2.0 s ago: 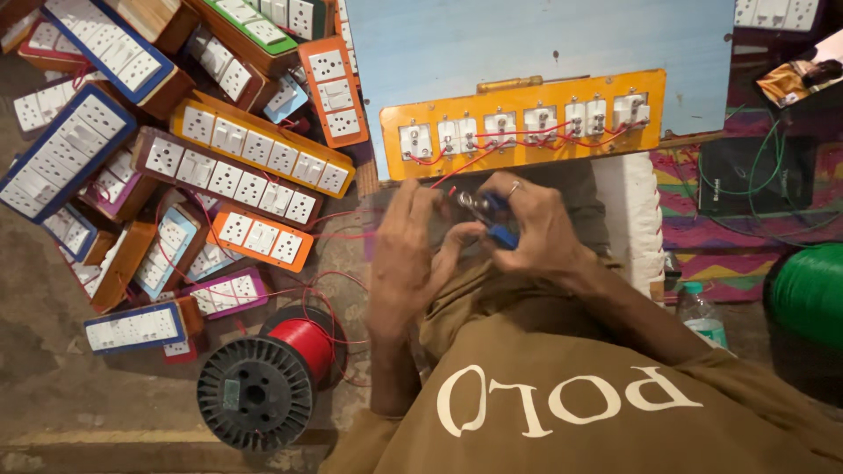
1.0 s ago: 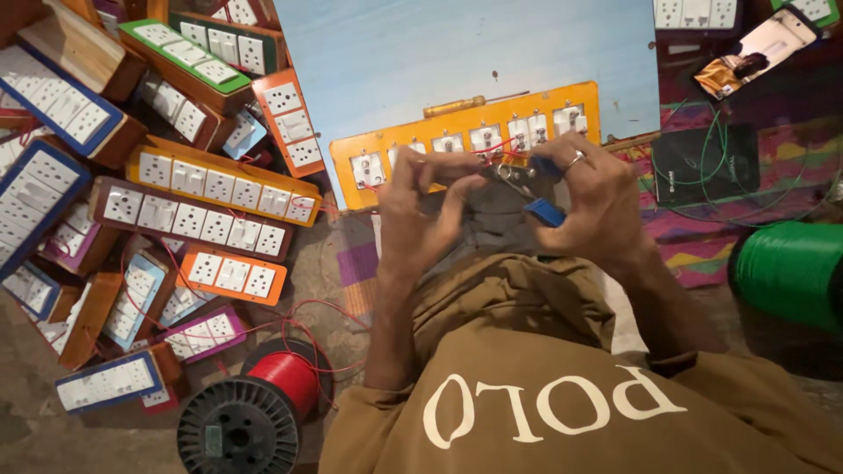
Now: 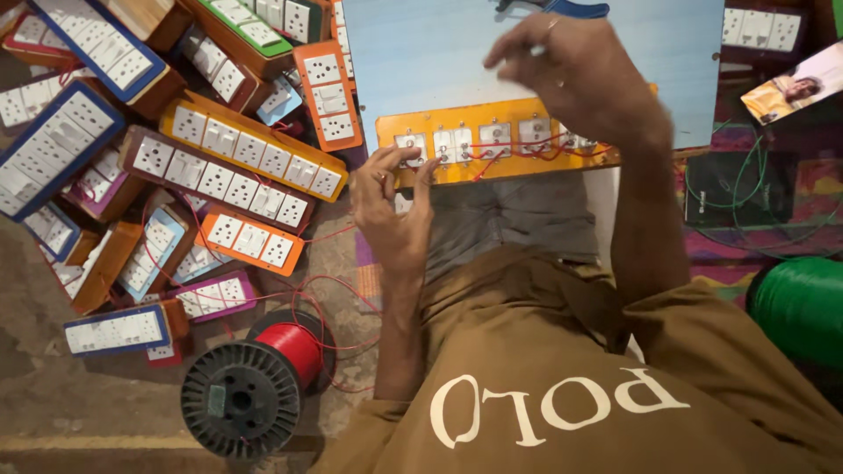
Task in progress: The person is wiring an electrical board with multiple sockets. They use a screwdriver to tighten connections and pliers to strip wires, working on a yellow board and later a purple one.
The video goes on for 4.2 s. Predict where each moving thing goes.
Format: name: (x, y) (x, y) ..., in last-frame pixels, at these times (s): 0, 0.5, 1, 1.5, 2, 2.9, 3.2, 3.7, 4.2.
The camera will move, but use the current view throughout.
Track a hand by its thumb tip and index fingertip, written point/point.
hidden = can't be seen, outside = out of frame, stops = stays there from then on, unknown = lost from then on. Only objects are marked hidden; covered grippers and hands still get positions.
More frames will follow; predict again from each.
yellow-handled screwdriver: (485, 115) (440, 136) (490, 153) (538, 169) (471, 188) hidden hidden (502, 102) hidden
long red wire from the spool: (329, 237) (331, 238) (352, 228) (321, 227) (320, 254) (325, 247) (321, 222) (331, 235) (335, 233)
left hand: (432, 163)/(405, 158) (429, 165)/(406, 166) (441, 176)/(414, 159) (424, 144)/(390, 157) (394, 182)/(384, 164) (407, 193)/(408, 167) (410, 187)/(413, 157) (433, 171)/(429, 151) (438, 161)/(426, 145)
right hand: (503, 71)/(499, 55) (447, 127)/(438, 107) (436, 211)/(401, 209) (489, 177)/(493, 154) (447, 173)/(447, 167) (440, 163)/(445, 154) (441, 164)/(446, 153) (465, 135)/(470, 96) (459, 150)/(472, 133)

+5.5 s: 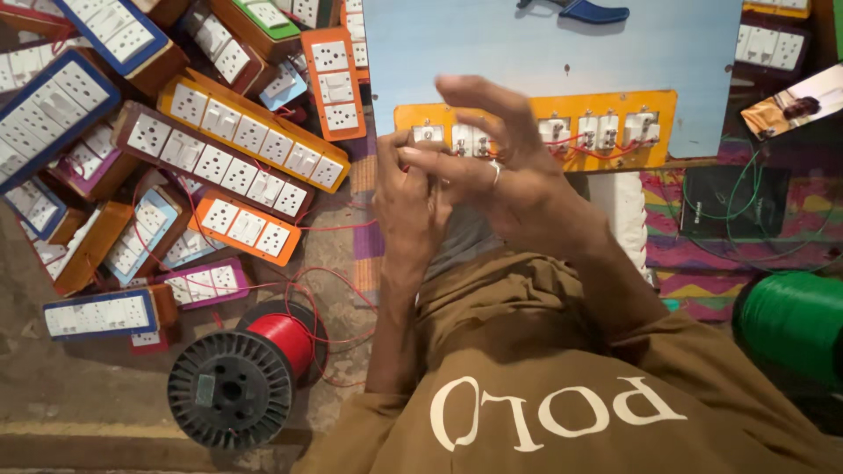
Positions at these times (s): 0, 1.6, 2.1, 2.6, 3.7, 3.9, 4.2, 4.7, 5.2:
blue-handled wire stripper pliers: (573, 9) (573, 9) (672, 44) (774, 80) (650, 187) (636, 197) (637, 161) outside outside
yellow-handled screwdriver: hidden (615, 190) (523, 99) (523, 99) (523, 99) (523, 99) (523, 99) (518, 95) (690, 46)
long red wire from the spool: (342, 226) (552, 261) (446, 212) (439, 226) (440, 233) (436, 236) (414, 232) (403, 231) (403, 231)
short red wire loop: hidden hidden (533, 31) (540, 22) (537, 44) (538, 33) (509, 31) (470, 63) (516, 44)
left hand: (455, 169)/(439, 147) (531, 215)/(540, 197) (574, 161)/(570, 149) (559, 173)/(564, 138) (606, 166)/(613, 152) (607, 182)/(611, 167) (593, 170)/(526, 207) (539, 159)/(549, 139) (568, 156)/(566, 143)
right hand: (446, 181)/(434, 162) (581, 186)/(567, 206) unknown

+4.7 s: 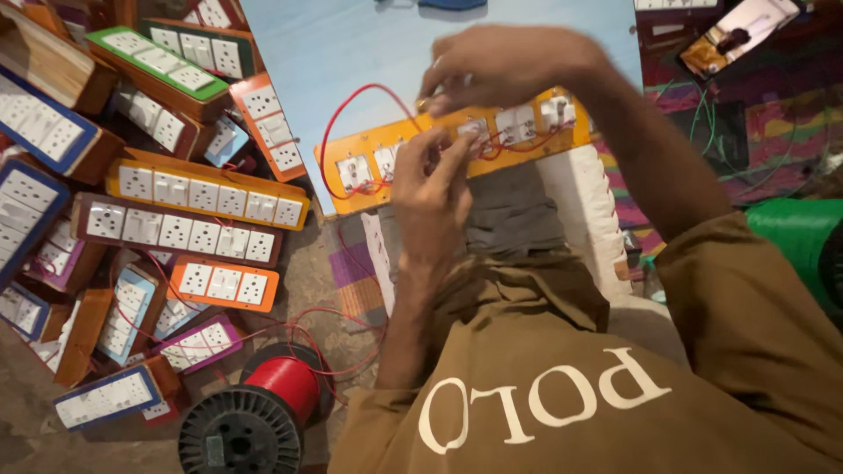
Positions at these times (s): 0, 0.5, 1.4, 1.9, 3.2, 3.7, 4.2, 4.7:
yellow-handled screwdriver: (427, 104) (566, 20) (553, 33) hidden (547, 139) (513, 111) (484, 86) (484, 86)
yellow socket panel: (452, 142) (452, 142) (452, 142) (452, 142) (452, 142) (452, 142) (392, 283) (393, 316)
short red wire loop: (373, 86) (415, 55) (394, 53) (407, 48) (404, 49) (432, 69) (484, 314) (466, 444)
left hand: (467, 157)/(468, 137) (496, 146)/(490, 135) (498, 141)/(492, 125) (509, 136)/(505, 115) (522, 143)/(506, 116) (509, 207)/(489, 191) (314, 295)/(442, 241) (275, 350)/(475, 279)
right hand: (433, 108)/(425, 95) (565, 37)/(556, 31) (550, 46)/(546, 42) (568, 49)/(574, 41) (543, 140)/(570, 104) (470, 74)/(466, 90) (551, 389)/(544, 373) (583, 406)/(601, 386)

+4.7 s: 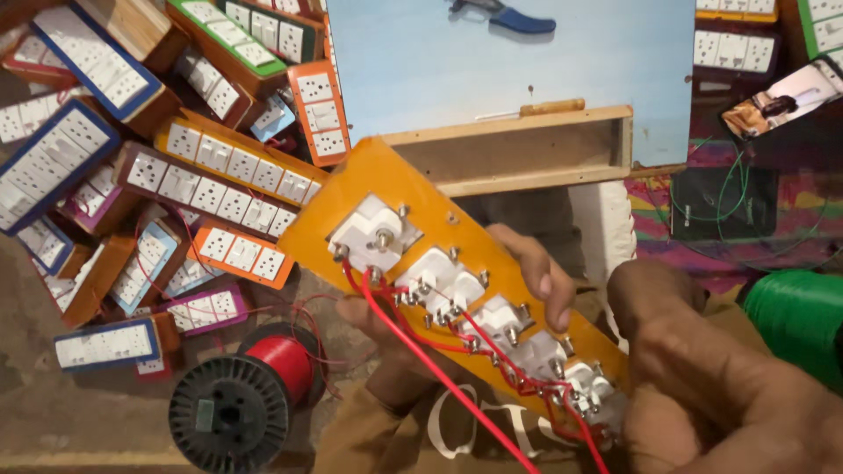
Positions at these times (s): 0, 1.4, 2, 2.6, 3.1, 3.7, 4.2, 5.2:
yellow socket panel: (461, 303) (538, 89) (510, 130) (519, 148) (512, 148) (521, 151) (505, 6) (116, 282)
open wooden box: (501, 153) (501, 153) (501, 153) hidden hidden hidden (560, 18) hidden
dark purple socket board: hidden hidden hidden hidden hidden outside (640, 109) (498, 111)
short red wire loop: (507, 441) (512, 144) (509, 182) (506, 221) hidden hidden (466, 111) hidden
left hand: (332, 314)/(529, 285) (518, 151)/(510, 142) (504, 198)/(492, 200) (534, 231)/(516, 211) (550, 192)/(517, 104) (537, 191)/(518, 102) (534, 26)/outside (159, 202)/(84, 212)
right hand: (631, 427)/(659, 410) (584, 162)/(613, 90) (565, 191)/(571, 110) unknown

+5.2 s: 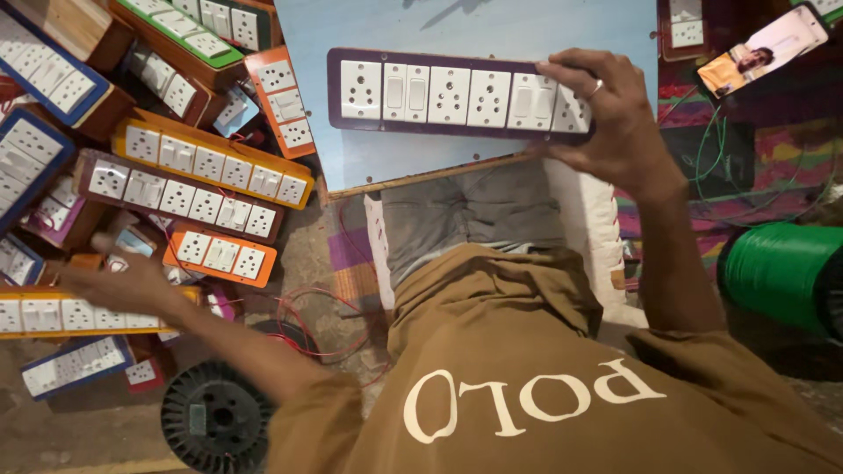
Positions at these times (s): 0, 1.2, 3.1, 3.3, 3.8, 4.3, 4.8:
blue-handled wire stripper pliers: hidden hidden hidden (567, 161) (528, 197) (505, 211) (507, 33)
dark purple socket board: (461, 95) (516, 117) (485, 124) stops
long red wire from the spool: (323, 292) (323, 292) (334, 290) (328, 294) (333, 294) (331, 294) (287, 330)
left hand: (120, 224)/(39, 244) (421, 144)/(387, 106) (477, 222)/(480, 216) (472, 171)/(481, 161) (491, 178)/(484, 165) (485, 191)/(443, 210) (435, 155)/(440, 153)
right hand: (533, 153)/(541, 71) (619, 105)/(631, 41) (632, 24)/(595, 21) (572, 189)/(533, 167) (509, 196)/(518, 162) (499, 239)/(477, 210) (480, 78)/(505, 1)

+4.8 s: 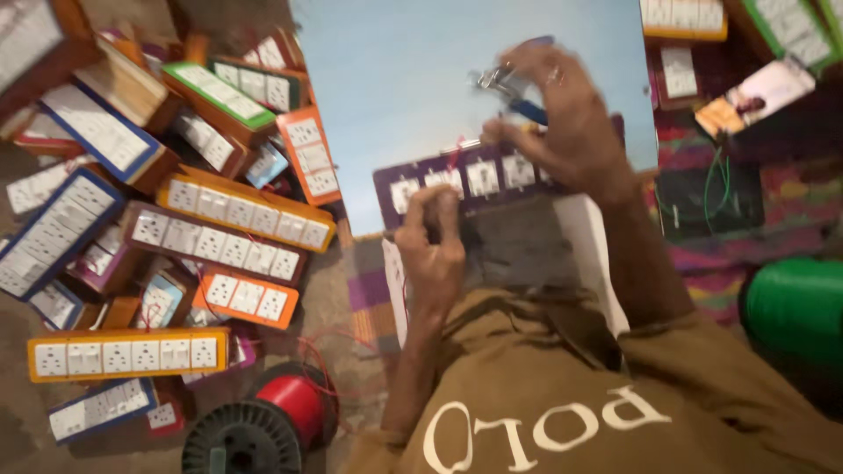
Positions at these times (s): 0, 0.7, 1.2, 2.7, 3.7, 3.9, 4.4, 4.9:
blue-handled wire stripper pliers: (511, 90) (494, 53) stops
long red wire from the spool: (323, 342) hidden hidden (333, 366) (336, 359) (338, 358) (342, 359) (340, 343)
left hand: (452, 191)/(457, 189) (472, 192)/(480, 177) (517, 205)/(517, 197) (520, 231)/(525, 221) (560, 251)/(535, 234) (565, 248)/(537, 223) (550, 247)/(535, 225) (488, 228)/(471, 236)
right hand: (490, 126)/(508, 65) (506, 162)/(477, 151) (536, 181)/(566, 184) (552, 196)/(537, 191) (540, 221)/(548, 201) (544, 205)/(543, 201) (541, 211)/(544, 202) (660, 160)/(674, 123)

